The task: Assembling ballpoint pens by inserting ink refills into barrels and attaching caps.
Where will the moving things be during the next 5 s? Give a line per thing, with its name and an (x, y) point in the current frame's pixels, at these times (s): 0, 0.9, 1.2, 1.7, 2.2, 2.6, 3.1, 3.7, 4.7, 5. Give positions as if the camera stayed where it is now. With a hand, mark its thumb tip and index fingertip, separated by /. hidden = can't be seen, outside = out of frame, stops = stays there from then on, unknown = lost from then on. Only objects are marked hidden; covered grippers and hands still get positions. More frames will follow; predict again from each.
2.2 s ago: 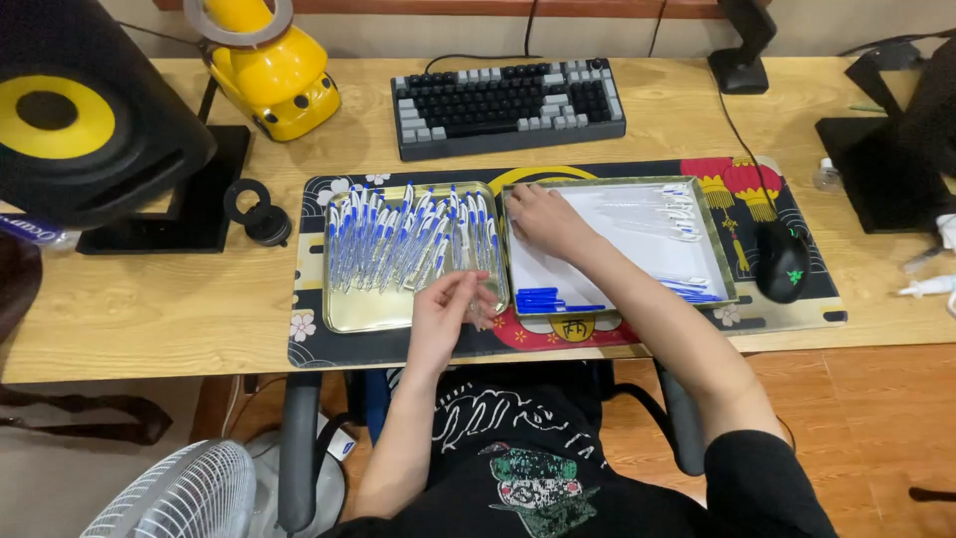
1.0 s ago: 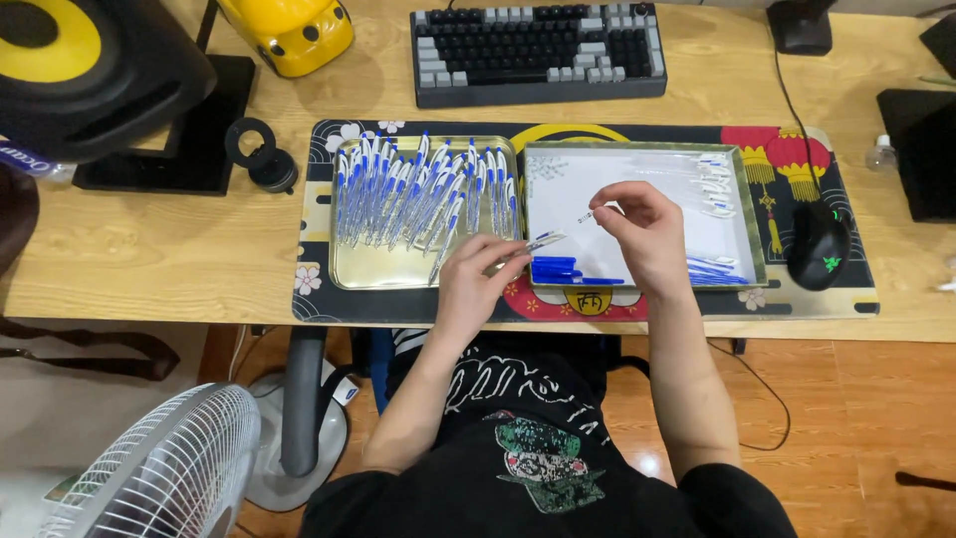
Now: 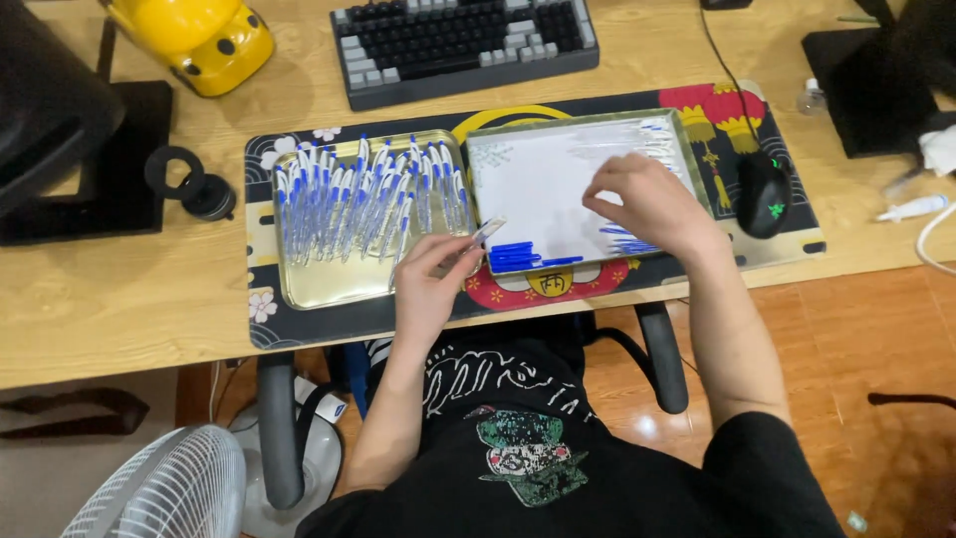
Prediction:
blue ink refill: hidden (630, 196) (613, 181) (574, 176) hidden hidden hidden hidden hidden hidden
blue pen cap: hidden hidden hidden hidden hidden (513, 253) (544, 187) (542, 204) (534, 214) (532, 224)
right hand: (594, 205)/(589, 199) (631, 198)/(630, 186) (612, 183)/(610, 175) (581, 168)/(586, 162) (518, 211)/(512, 198) (514, 255)/(512, 245) (540, 198)/(532, 158) (544, 197)/(558, 182) (536, 212)/(544, 197) (528, 226)/(538, 212)

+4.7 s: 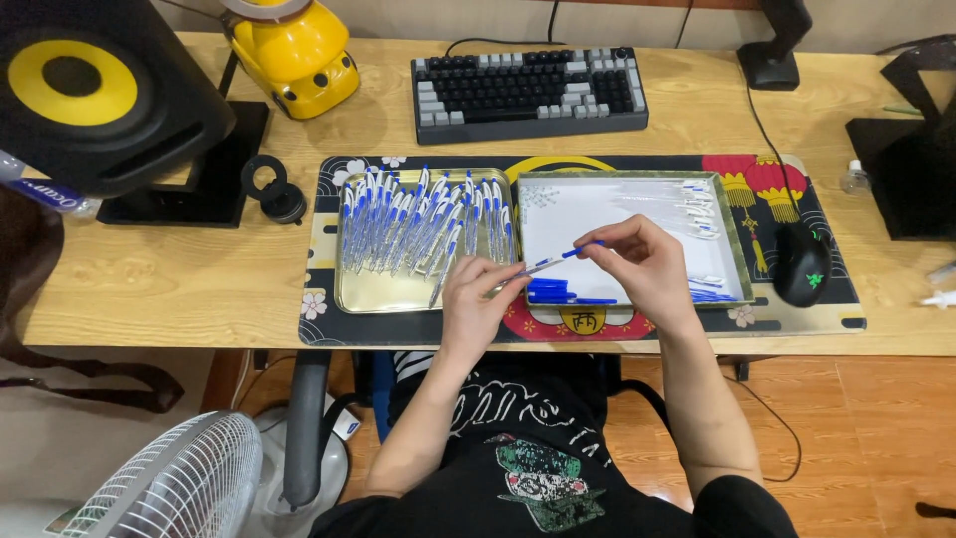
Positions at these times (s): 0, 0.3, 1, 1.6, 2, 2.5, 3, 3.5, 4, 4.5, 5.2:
clear pen barrel with white clip: (520, 276) (525, 279) (516, 261) (522, 265) (525, 266) (517, 263) (535, 276) (526, 268) (515, 262) (525, 268) (539, 279)
left hand: (525, 281)/(523, 266) (532, 284)/(530, 269) (500, 264)/(504, 253) (516, 261)/(515, 275) (510, 260)/(508, 284) (496, 260)/(496, 279) (525, 265)/(518, 286) (504, 261)/(504, 280) (493, 259)/(493, 277) (508, 263)/(510, 279) (525, 268)/(525, 284)
right hand: (582, 248)/(591, 235) (573, 260)/(583, 248) (607, 249)/(600, 236) (579, 290)/(585, 248) (575, 289)/(604, 245) (621, 260)/(654, 230) (566, 281)/(577, 268) (598, 267)/(604, 243) (596, 284)/(584, 262) (597, 270)/(595, 254) (564, 285)/(562, 272)

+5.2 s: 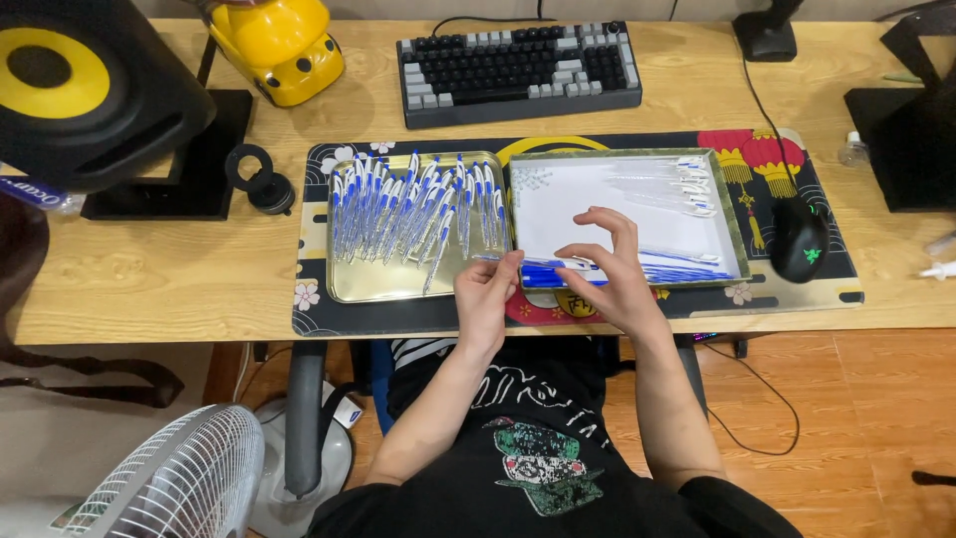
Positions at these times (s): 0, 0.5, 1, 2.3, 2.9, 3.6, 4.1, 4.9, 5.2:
clear pen barrel with white clip: (533, 263) (509, 249) (501, 249) hidden hidden hidden hidden hidden hidden
clear pen barrel with white clip: hidden hidden hidden (642, 204) (518, 244) (490, 228) (493, 227) (491, 218) (514, 227)
small metal spring: hidden hidden hidden hidden hidden hidden hidden (623, 203) (664, 218)
left hand: (519, 252)/(519, 268) (491, 245)/(494, 259) (483, 243)/(483, 253) (481, 236)/(491, 220) (522, 256)/(517, 237) (508, 235)/(496, 227) (507, 236)/(497, 227) (493, 226)/(493, 203) (511, 237)/(498, 201)
right hand: (558, 269)/(556, 255) (681, 237)/(653, 294) (624, 240)/(614, 293) (640, 215)/(629, 187) (549, 255)/(545, 244) (528, 198)/(520, 183) (532, 181)/(527, 175) (624, 198)/(629, 185) (665, 215)/(691, 191)

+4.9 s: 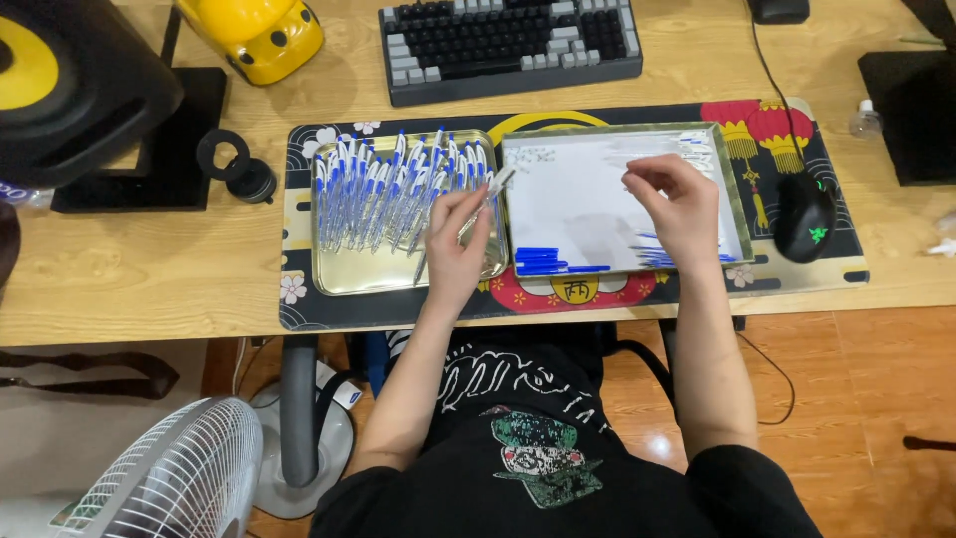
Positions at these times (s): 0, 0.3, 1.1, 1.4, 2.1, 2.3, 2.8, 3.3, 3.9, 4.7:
clear pen barrel with white clip: (484, 202) (509, 211) (527, 224) (526, 223) (497, 214) (500, 214) (507, 210) (506, 213) (508, 213) (515, 220)
small metal spring: (624, 182) (668, 199) (584, 204) (582, 206) hidden hidden hidden hidden hidden hidden
blue ink refill: hidden hidden hidden hidden hidden hidden (677, 250) (682, 209) (637, 209) (617, 166)
left hand: (486, 210)/(486, 186) (505, 221)/(490, 183) (523, 231)/(502, 193) (522, 230)/(501, 193) (501, 220)/(477, 186) (506, 219)/(479, 186) (510, 220)/(489, 189) (505, 222)/(488, 194) (506, 223)/(491, 197) (513, 228)/(494, 197)
right hand: (625, 178)/(631, 163) (669, 195)/(698, 169) (587, 203)/(612, 167) (585, 206)/(609, 172) (684, 190)/(674, 186) (685, 211)/(682, 208) (678, 250)/(683, 254) (680, 223)/(680, 209) (629, 213)/(629, 195) (614, 169)/(652, 129)

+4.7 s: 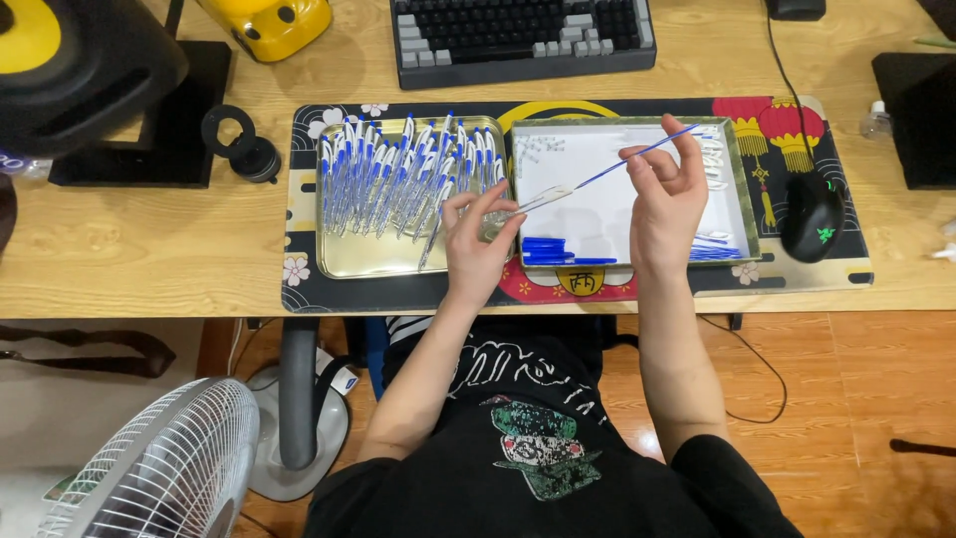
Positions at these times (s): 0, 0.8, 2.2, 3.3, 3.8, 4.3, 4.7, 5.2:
blue ink refill: (633, 155) (544, 193) hidden hidden hidden hidden hidden hidden
blue pen cap: hidden hidden (572, 198) (599, 187) (606, 197) (604, 194) (607, 197) (592, 192)
left hand: (523, 216)/(505, 183) (516, 213)/(496, 182) (517, 213)/(498, 185) (525, 220)/(510, 190) (529, 223)/(514, 193) (531, 224)/(517, 196) (530, 224)/(524, 202) (530, 224)/(525, 207)
right hand: (630, 159)/(670, 119) (570, 201)/(584, 164) (574, 196)/(564, 182) (613, 182)/(622, 174) (614, 187)/(617, 177) (612, 188)/(613, 182) (625, 195)/(620, 189) (603, 189)/(600, 181)

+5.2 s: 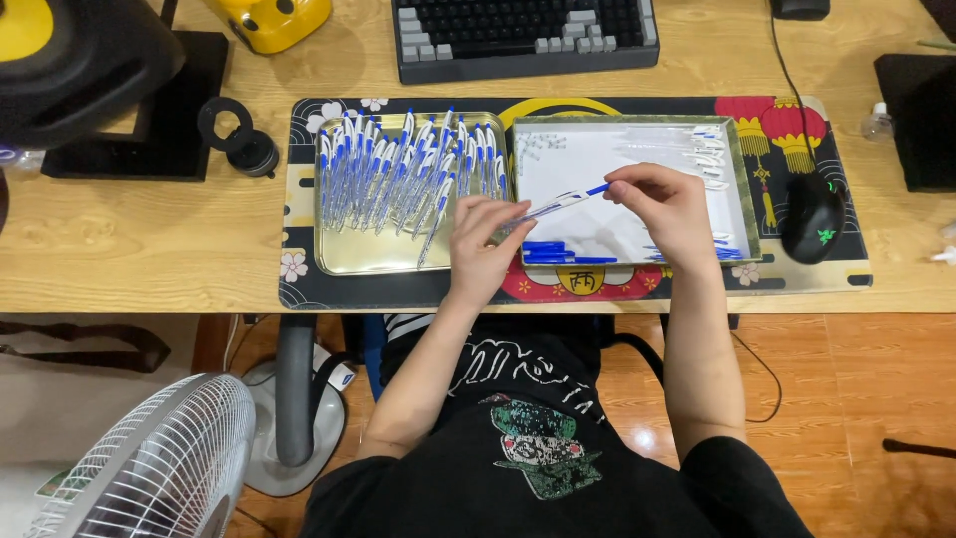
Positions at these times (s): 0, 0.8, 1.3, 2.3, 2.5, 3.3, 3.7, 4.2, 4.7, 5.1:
clear pen barrel with white clip: (538, 211) (514, 209) (515, 205) (514, 206) (516, 209) (513, 207) (513, 205) (537, 227) (533, 227) (538, 234)
blue pen cap: (596, 190) (574, 198) (573, 198) hidden hidden hidden hidden hidden hidden hidden
left hand: (533, 221)/(528, 204) (513, 214)/(501, 202) (502, 208)/(500, 198) (504, 207)/(500, 203) (507, 208)/(506, 202) (498, 206)/(498, 204) (495, 207)/(494, 203) (535, 228)/(528, 222) (510, 220)/(509, 209) (512, 222)/(515, 214)
right hand: (607, 187)/(604, 179) (581, 203)/(583, 181) (596, 216)/(584, 200) (585, 219)/(601, 187) (550, 220)/(559, 192) (595, 232)/(590, 194) (587, 237)/(580, 198) (564, 246)/(576, 206) (565, 237)/(559, 222) (558, 244)/(554, 230)

